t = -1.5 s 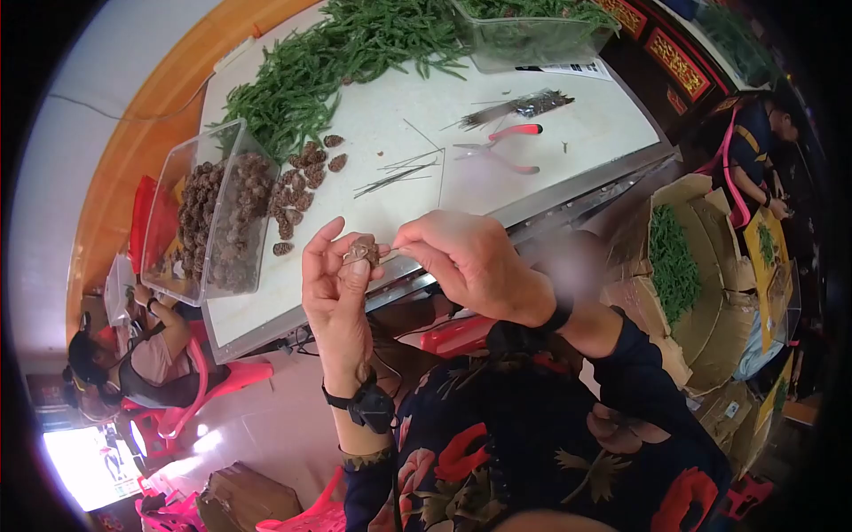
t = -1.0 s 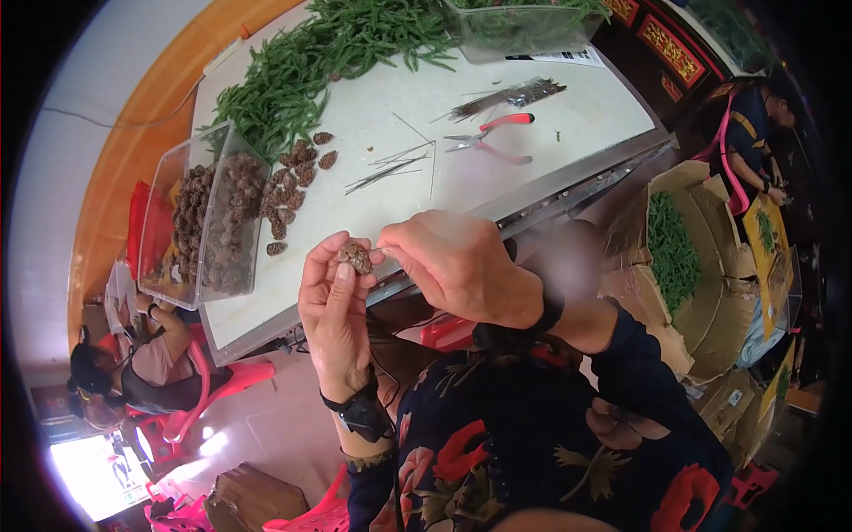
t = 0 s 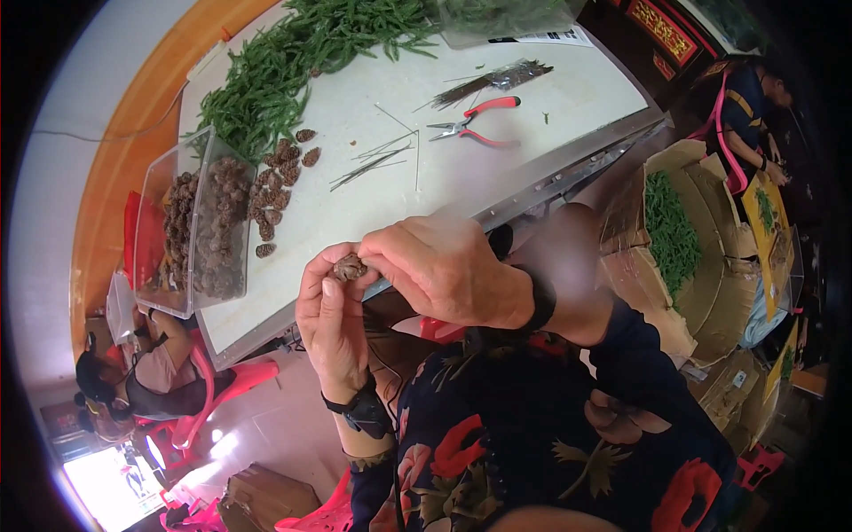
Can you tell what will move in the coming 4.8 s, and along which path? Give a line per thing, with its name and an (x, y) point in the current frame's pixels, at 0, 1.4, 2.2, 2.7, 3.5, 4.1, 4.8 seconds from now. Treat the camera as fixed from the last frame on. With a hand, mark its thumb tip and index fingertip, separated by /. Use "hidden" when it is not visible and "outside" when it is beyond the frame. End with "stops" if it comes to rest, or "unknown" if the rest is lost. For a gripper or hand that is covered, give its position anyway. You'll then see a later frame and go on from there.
small brown pine cone: (349, 269) (376, 291) (414, 297) (376, 289) (395, 298) (410, 304) (397, 291)
thin metal wire: hidden hidden hidden (355, 276) (374, 291) (392, 288) (388, 259)
left hand: (333, 281)/(337, 247) (358, 293)/(376, 271) (411, 289)/(419, 281) (363, 281)/(370, 272) (376, 298)/(383, 291) (399, 299)/(404, 291) (390, 281)/(370, 256)
right hand: (379, 256)/(377, 249) (408, 274)/(406, 268) (392, 282)/(394, 273) (402, 267)/(397, 263) (418, 271)/(420, 269) (414, 267)/(417, 260) (411, 256)/(408, 246)

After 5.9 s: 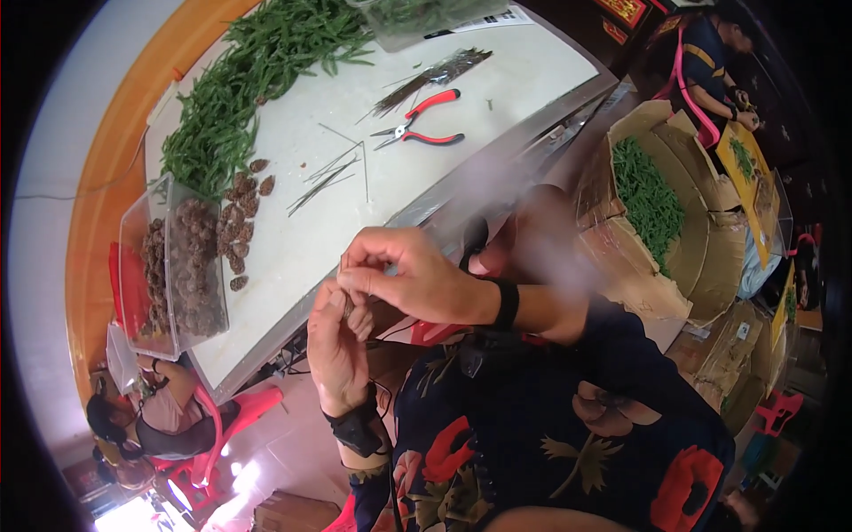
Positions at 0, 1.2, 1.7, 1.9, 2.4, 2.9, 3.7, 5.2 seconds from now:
small brown pine cone: hidden (351, 296) (359, 293) (359, 292) (361, 291) (363, 290) (358, 273) hidden
thin metal wire: hidden (350, 280) (358, 282) (361, 278) hidden hidden hidden (278, 271)
left hand: (333, 290)/(351, 297) (343, 289)/(363, 290) (352, 285)/(367, 293) (355, 284)/(367, 292) (369, 281)/(360, 282) (367, 296)/(374, 290) (358, 271)/(359, 265) (289, 287)/(299, 278)
right hand: (345, 279)/(348, 281) (366, 275)/(354, 279) (379, 275)/(366, 277) (378, 274)/(371, 273) (377, 275)/(375, 267) (381, 279)/(358, 266) (373, 259)/(372, 252) (284, 280)/(286, 285)

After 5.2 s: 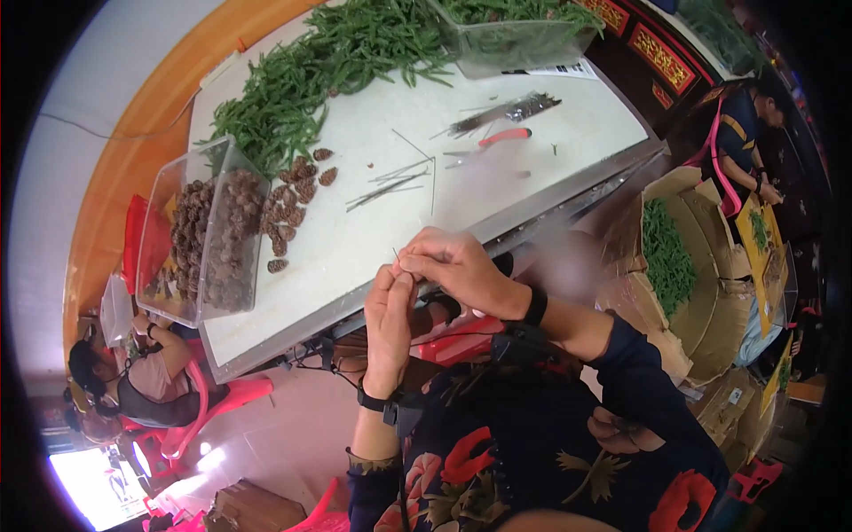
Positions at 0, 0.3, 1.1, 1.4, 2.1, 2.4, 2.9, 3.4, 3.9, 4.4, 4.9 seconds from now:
small brown pine cone: hidden (391, 274) (515, 185) (518, 181) (522, 178) (526, 178) (502, 195) (481, 244) (480, 266) (464, 285) (454, 274)
thin metal wire: (397, 255) (398, 244) (503, 155) (505, 152) (507, 148) (511, 147) (486, 161) hidden hidden hidden hidden
green artificial pine sprig: hidden hidden hidden hidden hidden (413, 61) (415, 62) (390, 220) (363, 242) (397, 257) (418, 250)
left hand: (404, 273)/(414, 267) (409, 265)/(404, 253) (357, 116)/(349, 110) (369, 118)/(365, 108) (403, 74)/(407, 61) (417, 75)/(415, 61) (412, 83)/(412, 74) (352, 241)/(359, 218) (348, 268)/(363, 243) (374, 275)/(394, 255) (369, 268)/(371, 250)
right hand: (407, 265)/(402, 270) (407, 253)/(404, 260) (513, 159)/(504, 174) (516, 157)/(507, 172) (519, 152)/(509, 166) (523, 152)/(516, 166) (497, 168)/(489, 184) (485, 209)/(469, 220) (482, 242)/(467, 245) (457, 257)/(450, 259) (446, 244)/(442, 257)

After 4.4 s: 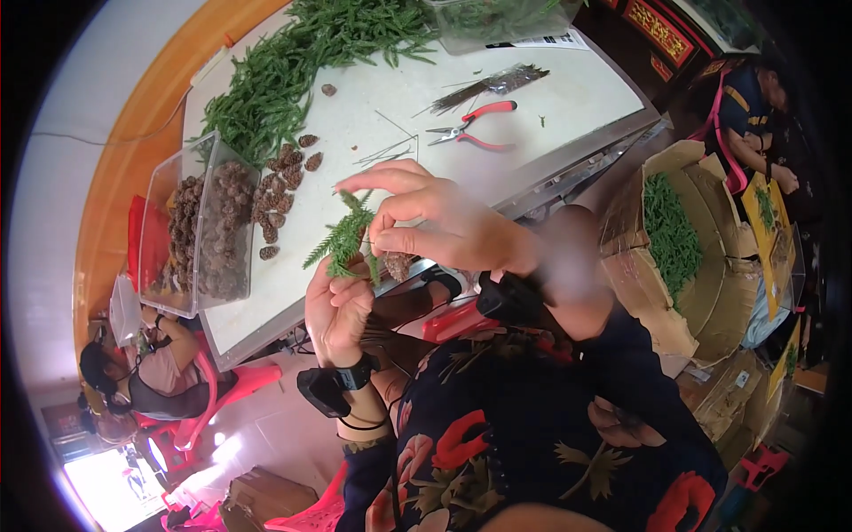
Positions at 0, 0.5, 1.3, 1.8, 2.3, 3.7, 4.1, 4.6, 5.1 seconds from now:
small brown pine cone: (397, 265) (393, 253) hidden hidden hidden hidden (405, 257) (385, 273) (368, 289)
green artificial pine sprig: (346, 239) (355, 231) (361, 220) (377, 237) (359, 231) (383, 241) (385, 243) (372, 253) (345, 271)
left hand: (324, 258)/(343, 237) (314, 252)/(318, 234) (354, 243)/(348, 234) (347, 250)/(347, 237) (356, 254)/(347, 243) (365, 256)/(373, 245) (366, 262)/(374, 245) (368, 280)/(363, 268) (349, 287)/(345, 285)
right hand: (383, 236)/(384, 238) (380, 224)/(384, 237) (393, 234)/(405, 236) (420, 235)/(428, 236) (438, 233)/(443, 227) (396, 248)/(410, 246) (410, 263)/(409, 245) (392, 279)/(390, 265) (357, 258)/(347, 239)

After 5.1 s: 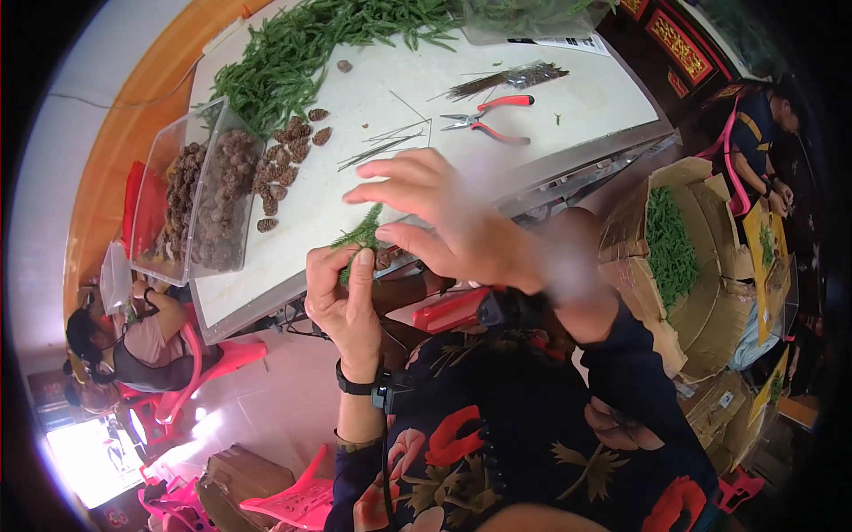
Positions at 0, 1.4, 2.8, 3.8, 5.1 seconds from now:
green artificial pine sprig: (361, 237) (385, 272) (420, 339) (421, 336) (386, 334)
red-handled pliers: (482, 120) (485, 118) (418, 251) (419, 246) (396, 244)
left hand: (363, 255)/(360, 252) (360, 271)/(362, 271) (376, 310)/(387, 316) (390, 301)/(400, 305) (353, 299)/(364, 300)
right hand: (381, 219)/(374, 198) (510, 140)/(492, 104) (439, 255)/(415, 246) (445, 249)/(426, 228) (411, 257)/(395, 239)

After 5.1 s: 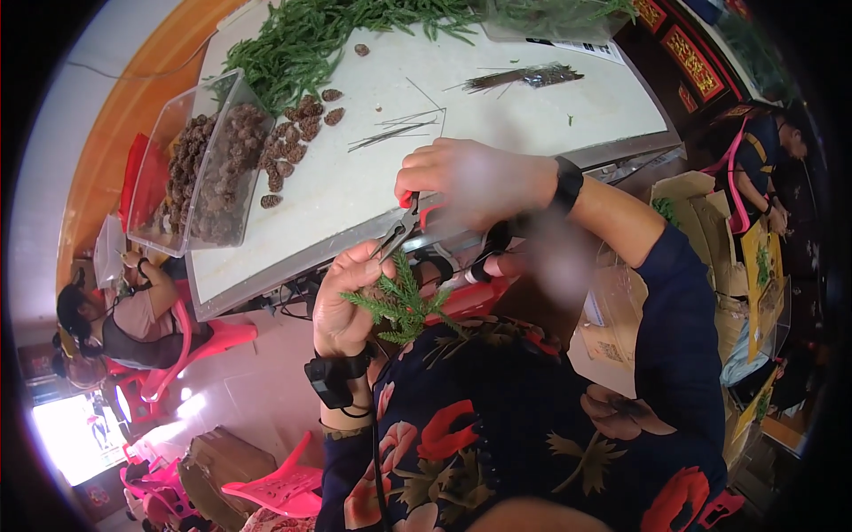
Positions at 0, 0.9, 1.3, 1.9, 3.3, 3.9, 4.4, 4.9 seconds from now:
green artificial pine sprig: (403, 303) (404, 307) (406, 298) (414, 314) (382, 256) (394, 253) stops
red-handled pliers: (410, 219) (411, 224) (416, 226) (426, 226) (410, 226) (418, 221) stops
left hand: (372, 263)/(383, 265) (371, 262)/(386, 264) (379, 266)/(386, 278) (385, 268)/(389, 286) (365, 239)/(369, 232) (377, 242)/(378, 231) (366, 234)/(370, 222) (371, 237)/(372, 222)
right hand: (432, 227)/(417, 206) (438, 231)/(413, 206) (445, 236)/(432, 209) (447, 218)/(426, 199) (427, 247)/(433, 216) (447, 238)/(445, 210) (445, 240)/(429, 219) (439, 243)/(441, 216)

